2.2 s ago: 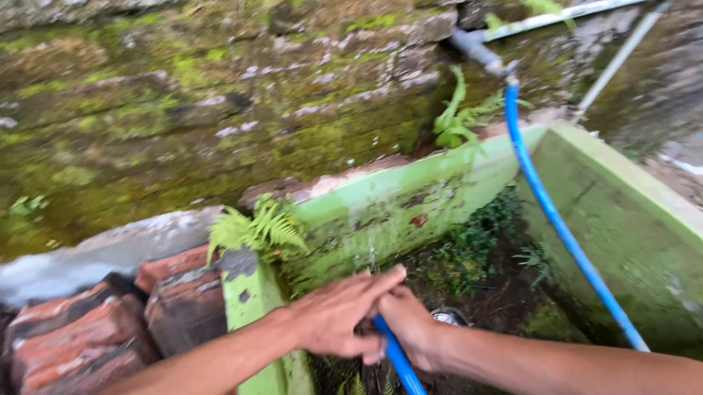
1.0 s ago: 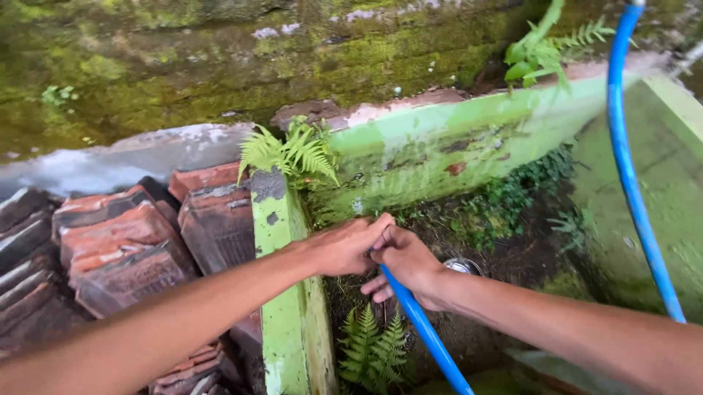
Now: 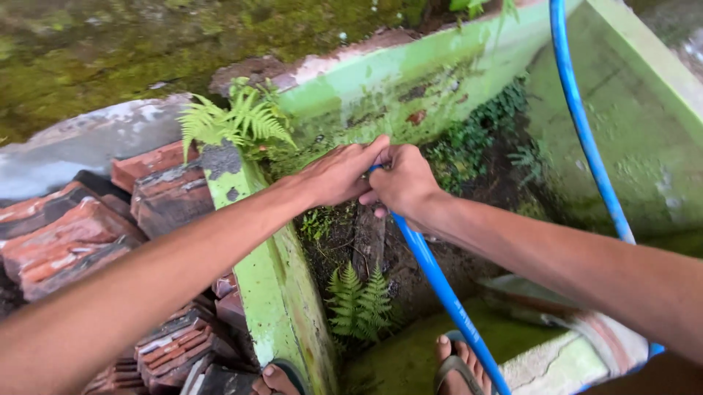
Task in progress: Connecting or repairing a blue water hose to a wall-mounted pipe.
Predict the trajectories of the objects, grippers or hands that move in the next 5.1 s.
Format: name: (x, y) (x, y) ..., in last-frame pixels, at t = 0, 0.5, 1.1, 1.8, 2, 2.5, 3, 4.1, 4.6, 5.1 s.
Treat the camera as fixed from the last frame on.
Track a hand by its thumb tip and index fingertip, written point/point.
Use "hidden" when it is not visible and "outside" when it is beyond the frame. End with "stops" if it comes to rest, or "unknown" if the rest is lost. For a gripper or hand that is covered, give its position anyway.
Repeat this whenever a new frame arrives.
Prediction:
blue water hose: (431, 269) (414, 259) (464, 281) (425, 260) (430, 252) (467, 258) (430, 235) (426, 242) (445, 253) (429, 251)
left hand: (375, 179)/(380, 157) (357, 178)/(365, 155) (390, 188)/(414, 173) (321, 196)/(332, 192) (337, 175)/(342, 189) (345, 164)/(352, 174) (317, 173)/(322, 185) (307, 157)/(317, 167) (323, 163)/(328, 175) (318, 161)/(324, 170)
right hand: (373, 178)/(365, 174) (355, 169)/(347, 166) (409, 185)/(404, 179) (358, 199)/(342, 178) (350, 180)/(348, 162) (397, 173)/(383, 142) (358, 175)/(338, 151) (370, 172)/(341, 129) (365, 170)/(360, 153) (351, 162)/(355, 153)

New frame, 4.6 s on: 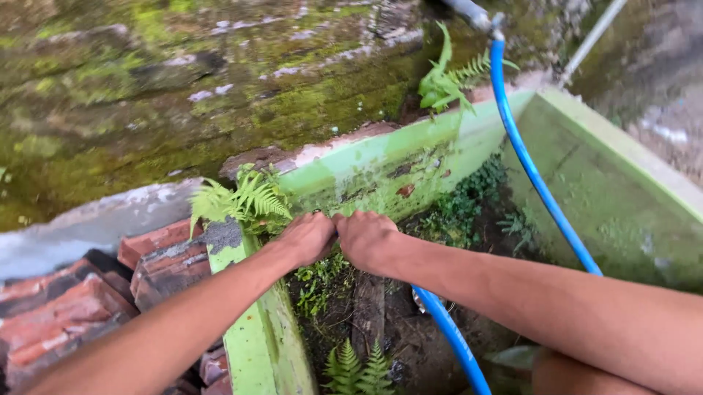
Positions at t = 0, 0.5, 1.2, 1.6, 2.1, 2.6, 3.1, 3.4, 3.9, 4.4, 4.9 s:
blue water hose: (442, 317) (425, 316) (434, 319) (442, 323) (438, 317) (445, 324) (438, 317) (419, 300) (379, 287) (385, 292) (420, 281)
left hand: (318, 236)/(323, 246) (313, 234)/(320, 242) (317, 230)/(322, 244) (325, 231)/(331, 239) (321, 233)/(338, 231) (338, 230)/(349, 229) (324, 213)/(330, 223) (311, 205)/(315, 210) (291, 216)/(326, 201) (341, 218)/(337, 222) (383, 223)/(376, 240)
right hand: (357, 241)/(352, 225) (343, 234)/(347, 225) (346, 240)/(355, 232) (364, 247)/(360, 227) (354, 243)/(355, 223) (369, 242)/(371, 221) (367, 234)/(356, 197) (349, 222)/(347, 206) (342, 185)/(344, 179) (302, 209)/(315, 198) (331, 209)/(350, 209)

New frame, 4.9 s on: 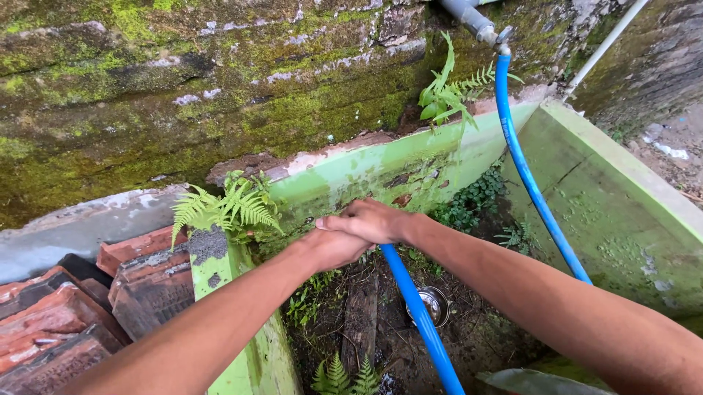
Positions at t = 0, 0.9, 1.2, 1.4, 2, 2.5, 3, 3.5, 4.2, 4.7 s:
blue water hose: (412, 298) (381, 320) (389, 320) (398, 305) (457, 292) (486, 298) (491, 282) (488, 279) (496, 286) (526, 330)
left hand: (376, 236)/(367, 253) (324, 260)/(323, 276) (337, 261)/(333, 271) (351, 240)/(346, 251) (439, 247)/(438, 226) (469, 266)/(458, 225) (472, 242)/(460, 218) (480, 232)/(472, 221) (471, 239)/(475, 231) (478, 246)/(479, 240)
right hand: (320, 220)/(343, 220) (265, 245)/(287, 271) (273, 240)/(293, 266) (289, 217)/(310, 246) (388, 193)/(409, 210) (409, 197)/(424, 217) (416, 184)/(429, 202) (427, 187)/(440, 205) (434, 194)/(449, 208) (443, 206)/(456, 165)

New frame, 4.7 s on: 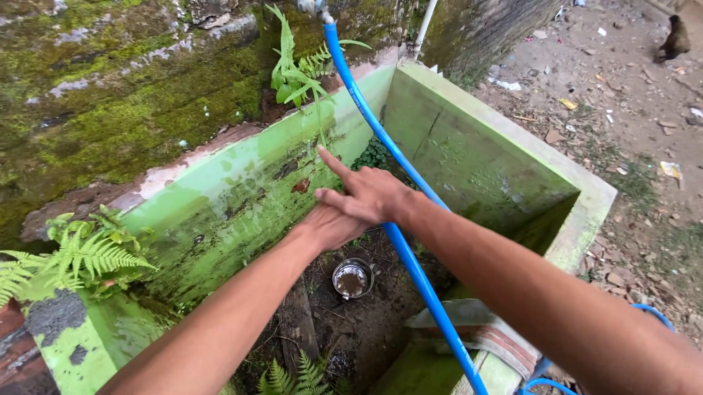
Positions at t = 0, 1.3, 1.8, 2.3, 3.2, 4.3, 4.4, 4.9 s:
blue water hose: (424, 285) (435, 308) (398, 293) (373, 281) (372, 295) (371, 291) (378, 282) (380, 278)
left hand: (368, 221)/(369, 215) (374, 234)/(376, 201) (334, 204)/(332, 161) (318, 221)/(314, 196) (334, 223)/(335, 229) (332, 206)/(331, 212) (343, 200)/(345, 197) (340, 207)/(348, 175)
right hand: (318, 195)/(324, 149) (373, 230)/(381, 225) (327, 193)/(340, 174) (299, 193)/(321, 191) (297, 204)/(324, 195) (302, 193)/(326, 176) (312, 185)/(336, 166) (342, 223)/(360, 164)

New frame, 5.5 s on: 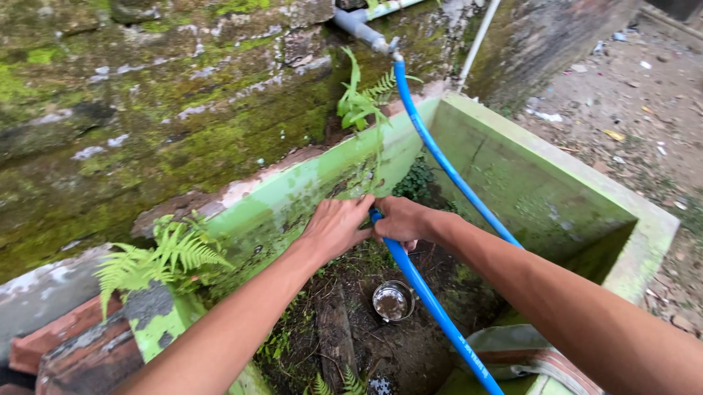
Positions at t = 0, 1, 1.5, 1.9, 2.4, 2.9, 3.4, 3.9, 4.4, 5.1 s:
blue water hose: (423, 291) (349, 333) (360, 338) (371, 340) (379, 339) (377, 343) (383, 341) (400, 349) (390, 343) (401, 337)
left hand: (369, 233)/(363, 210) (272, 314)/(266, 280) (272, 312)/(283, 293) (271, 319)/(269, 283) (281, 289)/(279, 272) (269, 291)/(275, 290) (271, 273)/(278, 269) (268, 268)/(282, 270) (238, 269)/(252, 269) (284, 316)/(278, 279)
right hand: (381, 234)/(382, 228) (294, 306)/(285, 270) (293, 308)/(282, 285) (288, 307)/(281, 284) (299, 293)/(282, 272) (300, 294)/(283, 273) (296, 287)/(295, 271) (306, 290)/(295, 269) (313, 292)/(305, 278) (321, 295)/(312, 285)

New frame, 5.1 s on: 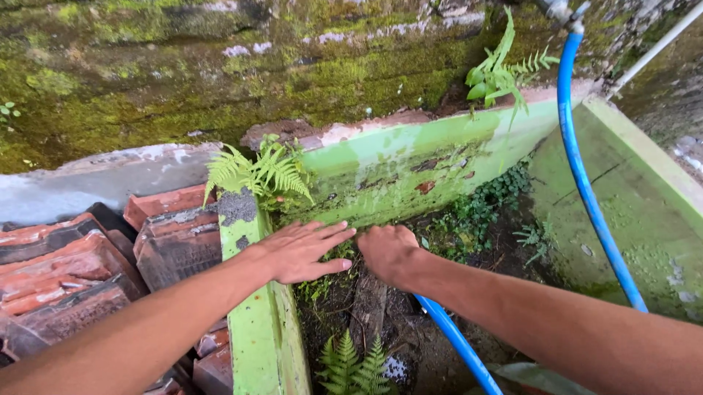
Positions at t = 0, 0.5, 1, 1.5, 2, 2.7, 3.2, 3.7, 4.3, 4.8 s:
blue water hose: (453, 331) (445, 329) (460, 326) (457, 321) (460, 330) (464, 328) (468, 330) (469, 327) (450, 331) (448, 324)
left hand: (350, 263)/(351, 228) (315, 293)/(332, 257) (343, 285)/(320, 269) (334, 279)/(344, 245) (326, 276)/(344, 239) (323, 279)/(342, 239) (332, 266)/(347, 225) (336, 269)/(340, 233) (332, 265)/(324, 233) (341, 267)/(340, 261)
right hand: (385, 259)/(379, 247) (383, 264)/(380, 261) (385, 258)/(379, 247) (380, 256)/(358, 243) (385, 259)/(365, 248) (382, 258)/(383, 254) (388, 252)/(389, 246) (393, 246)/(394, 246) (379, 263)/(376, 255) (360, 277)/(361, 268)

